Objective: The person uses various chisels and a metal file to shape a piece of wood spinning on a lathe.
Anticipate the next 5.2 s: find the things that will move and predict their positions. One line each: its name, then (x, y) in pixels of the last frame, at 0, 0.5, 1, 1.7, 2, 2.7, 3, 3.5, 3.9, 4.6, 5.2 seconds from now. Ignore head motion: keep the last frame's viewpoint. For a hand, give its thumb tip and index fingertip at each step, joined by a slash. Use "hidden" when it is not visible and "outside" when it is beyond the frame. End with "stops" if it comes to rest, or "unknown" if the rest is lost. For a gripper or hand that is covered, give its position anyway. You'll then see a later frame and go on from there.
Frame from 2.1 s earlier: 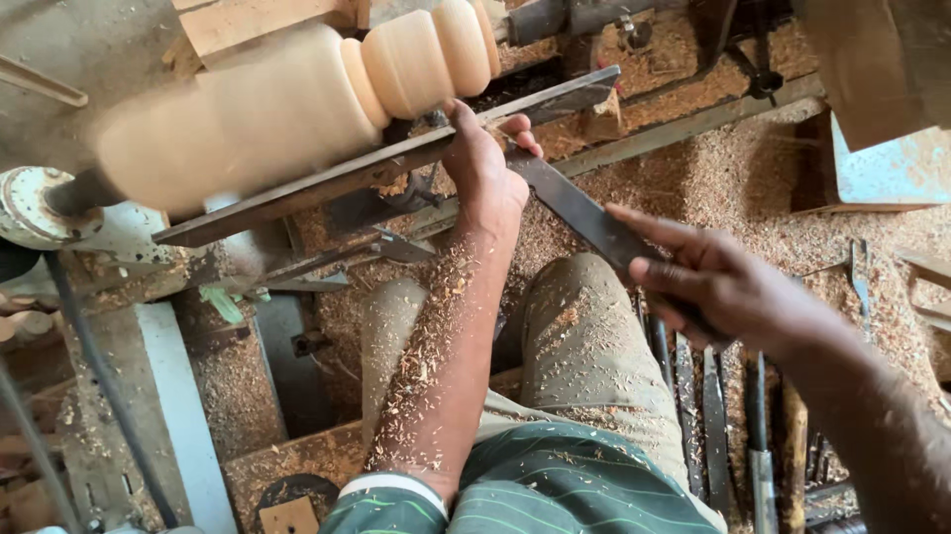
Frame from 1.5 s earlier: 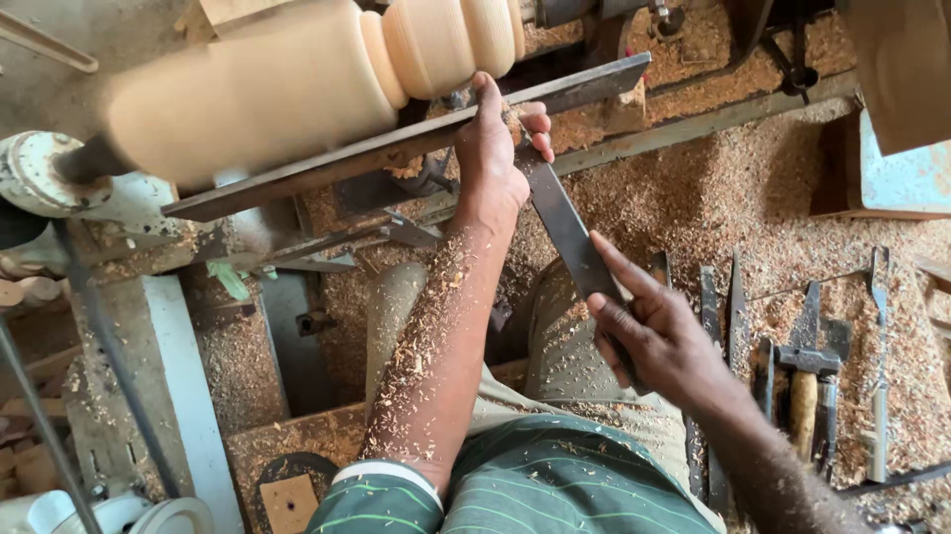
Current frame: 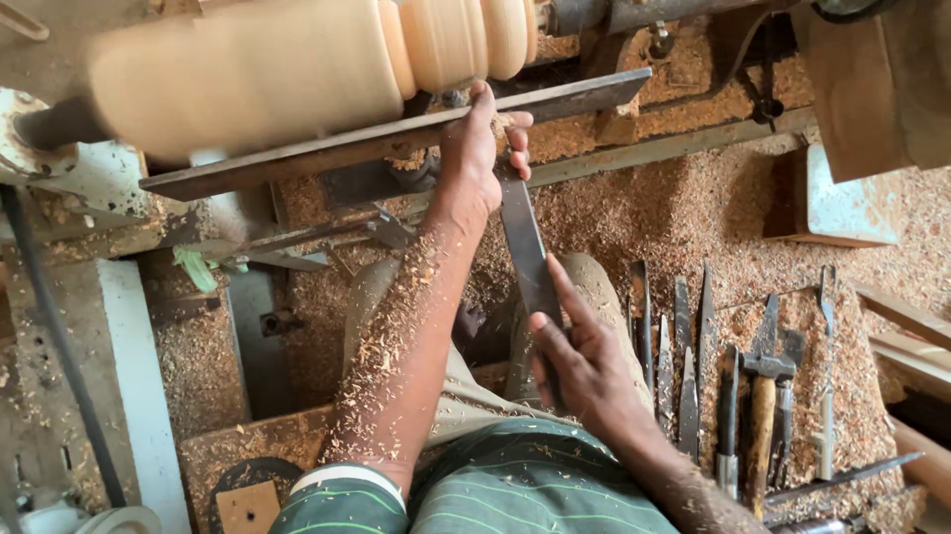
long flat metal file chisel: (525, 245) (514, 254) (618, 254) (816, 400) (828, 424) stops
short dark flat pointed chisel: (764, 334) (764, 334) (764, 334) (764, 334) (764, 334) (764, 334) (764, 334) (764, 334) (764, 334) (791, 347) (810, 404)
left hand: (481, 83)/(514, 109) (479, 79)/(508, 107) (491, 147)/(510, 154) (420, 294)/(431, 275) (468, 285)/(465, 272) (455, 280)/(467, 281) (446, 309)/(469, 310) (577, 397)/(580, 384) (505, 415)/(503, 398) (493, 424)/(490, 408) (516, 405)/(515, 386)
right hand: (537, 326)/(554, 262) (519, 337)/(540, 268) (636, 348)/(635, 295) (791, 430)/(813, 412) (424, 456)/(416, 362) (365, 343)/(322, 315) (699, 327)/(706, 289) (708, 358)/(706, 343) (692, 337)/(696, 328) (780, 339)/(774, 339) (889, 359)/(880, 359)

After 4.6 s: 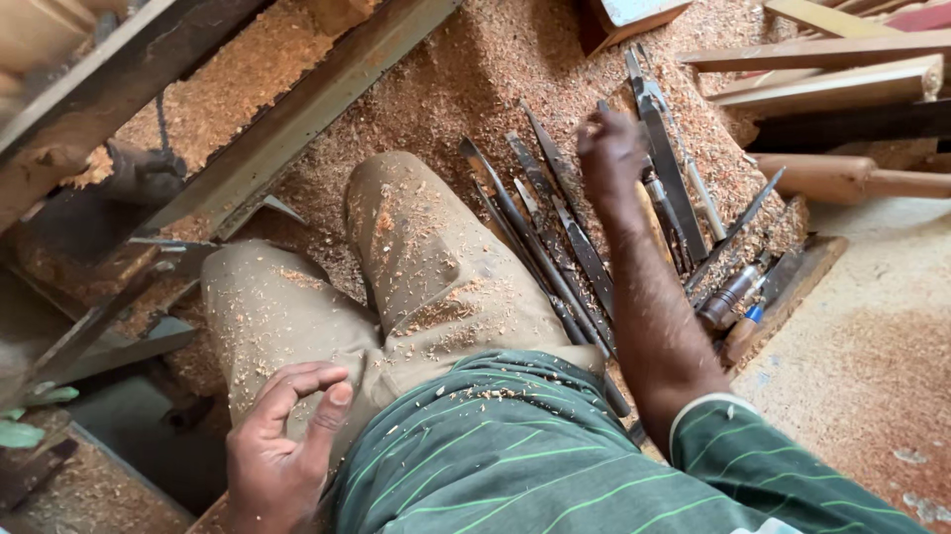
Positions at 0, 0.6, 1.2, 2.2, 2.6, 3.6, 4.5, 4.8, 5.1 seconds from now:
short dark flat pointed chisel: (606, 119) (642, 154) (75, 262) (104, 191) (101, 190) (136, 209) (112, 219) (93, 210) (86, 193)
left hand: (347, 387)/(342, 374) (357, 354)/(351, 337) (190, 150)/(218, 149) (65, 105)/(142, 110) (44, 113)/(116, 111) (51, 115)/(120, 109) (87, 88)/(140, 90) (70, 93)/(129, 91) (44, 110)/(127, 105)
right hand: (589, 117)/(587, 122) (666, 66)/(661, 72) (260, 233)/(201, 129) (193, 218)/(179, 152) (170, 212)/(157, 147) (173, 203)/(162, 146) (157, 235)/(156, 153) (149, 222)/(141, 142) (187, 201)/(169, 139)

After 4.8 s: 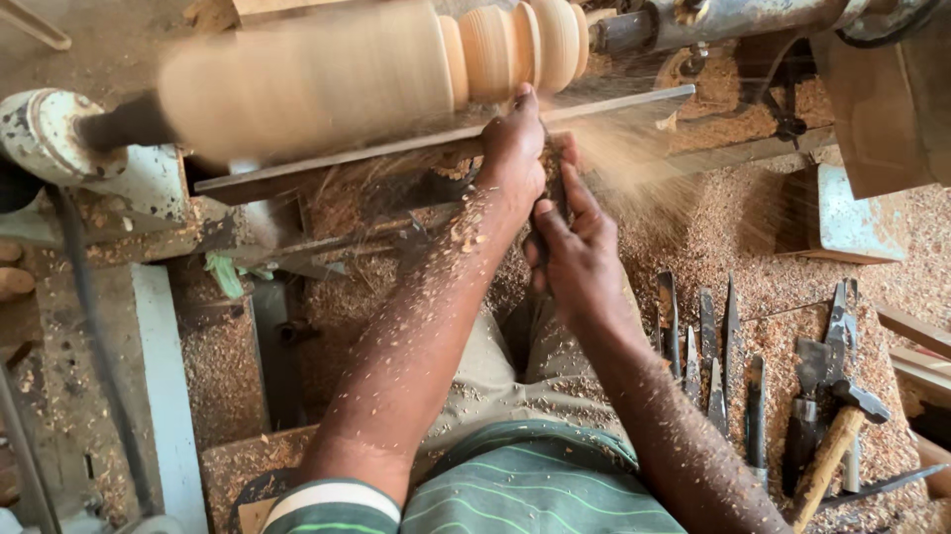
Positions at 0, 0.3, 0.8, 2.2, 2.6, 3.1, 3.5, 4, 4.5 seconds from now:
short dark flat pointed chisel: (550, 185) (561, 177) (571, 174) (570, 181) (558, 187) (572, 187) (571, 201) (673, 217) (818, 406)
left hand: (520, 86)/(536, 102) (504, 87)/(534, 111) (477, 101)/(507, 112) (509, 90)/(523, 111) (521, 91)/(542, 120) (495, 115)/(530, 134) (491, 120)/(528, 131) (535, 177)/(562, 193) (576, 308)/(581, 287)
right hand: (541, 203)/(563, 153) (563, 206)/(570, 159) (564, 200)/(562, 151) (550, 215)/(569, 163) (540, 220)/(561, 169) (580, 217)/(576, 169) (581, 226)/(575, 176) (641, 260)/(625, 240) (808, 437)/(794, 442)

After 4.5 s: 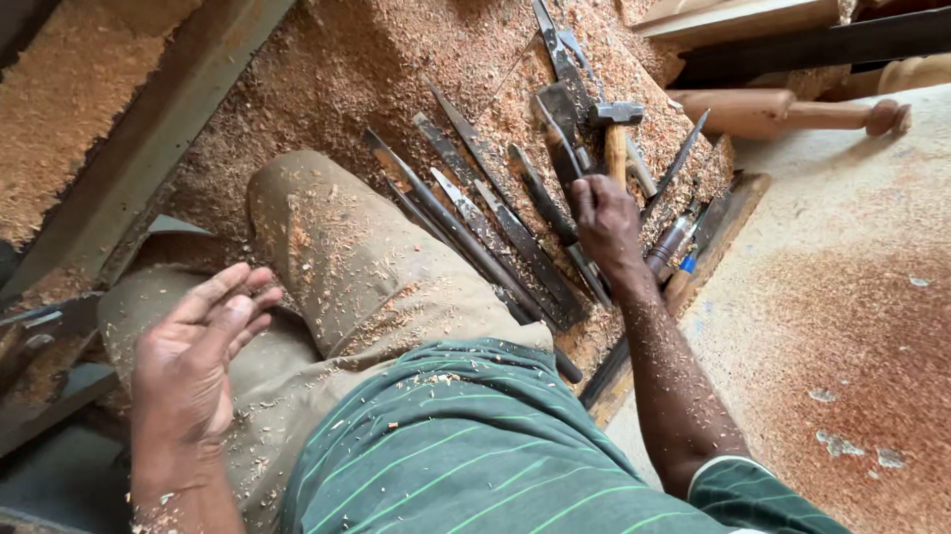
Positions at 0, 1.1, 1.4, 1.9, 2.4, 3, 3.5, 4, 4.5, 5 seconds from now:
short dark flat pointed chisel: (562, 151) (464, 185) stops
wide chisel with dark handle: (578, 153) (89, 229) (68, 213) (72, 181) (73, 174) (66, 189) (110, 208) (58, 276) (55, 284) (43, 281)
left hand: (245, 303)/(246, 268) outside/(41, 220) outside outside/(4, 189) outside/(20, 187) outside/(12, 170) outside/(42, 156) outside/(1, 203) outside/(27, 207) outside/(4, 216)
right hand: (584, 177)/(583, 188) (128, 289)/(63, 209) (78, 262)/(36, 191) (74, 222)/(53, 166) (52, 211)/(23, 155) (28, 256)/outside (52, 269)/(33, 213) outside outside outside

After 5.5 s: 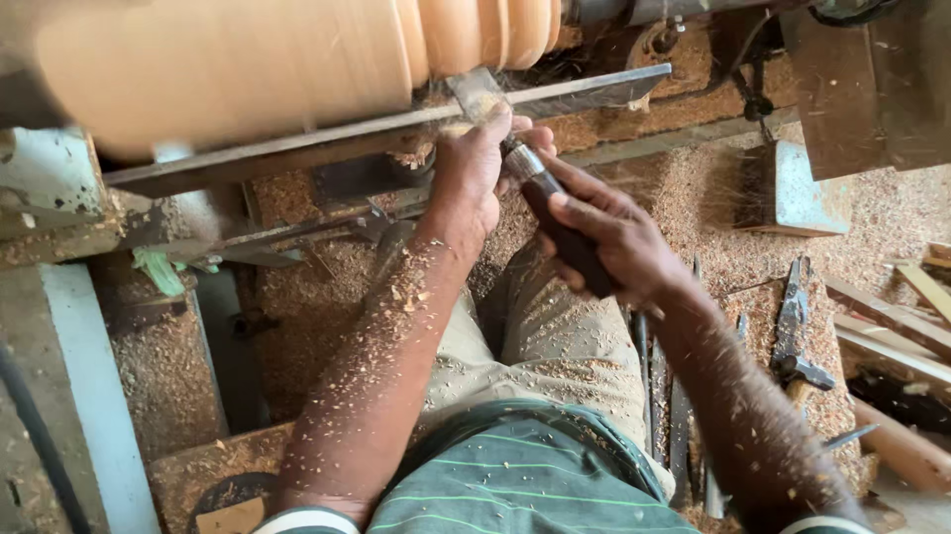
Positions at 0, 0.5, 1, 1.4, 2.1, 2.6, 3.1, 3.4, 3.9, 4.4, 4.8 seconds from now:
wide chisel with dark handle: (522, 163) (577, 185) (516, 209) (508, 196) (527, 194) (551, 160) (542, 117) (542, 105) (551, 129) (544, 110) (554, 151)
left hand: (504, 112)/(517, 119) (549, 110)/(559, 136) (507, 128)/(512, 124) (491, 125)/(506, 129) (471, 142)/(492, 143) (475, 137)/(490, 142) (466, 125)/(483, 135) (468, 117)/(483, 128) (471, 122)/(485, 134) (470, 117)/(489, 134) (480, 126)/(491, 147)
right hand: (552, 203)/(539, 152) (645, 267)/(625, 187) (526, 257)/(518, 222) (521, 245)/(522, 185) (558, 248)/(549, 186) (585, 189)/(551, 148) (593, 139)/(545, 102) (592, 132)/(543, 95) (592, 153)/(552, 104) (595, 133)/(567, 95) (592, 183)/(569, 135)

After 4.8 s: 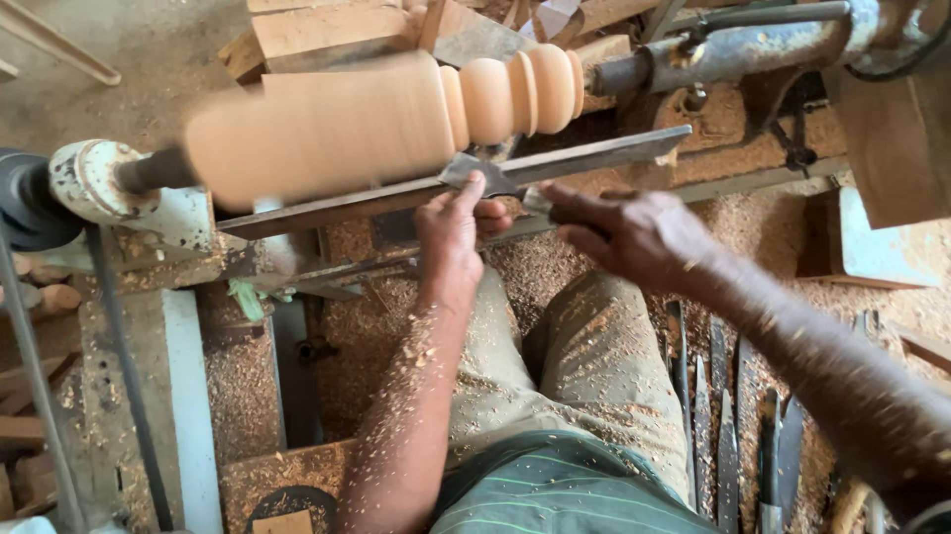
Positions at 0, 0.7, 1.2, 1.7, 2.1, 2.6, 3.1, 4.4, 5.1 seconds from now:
wide chisel with dark handle: (538, 202) (612, 193) (610, 179) (591, 206) (570, 222) (624, 198) (592, 219) (537, 234) (592, 229)
left hand: (476, 175)/(486, 193) (549, 161)/(551, 189) (545, 161)/(553, 182) (539, 162)/(544, 178) (529, 160)/(534, 180) (558, 170)/(564, 195) (563, 173)/(595, 185) (558, 171)/(571, 205) (585, 173)/(591, 177)
right hand: (564, 234)/(548, 190) (626, 218)/(613, 173) (627, 201)/(609, 160) (603, 231)/(600, 181) (579, 255)/(594, 202) (643, 224)/(626, 179) (609, 234)/(595, 273) (531, 242)/(506, 266) (611, 250)/(599, 281)

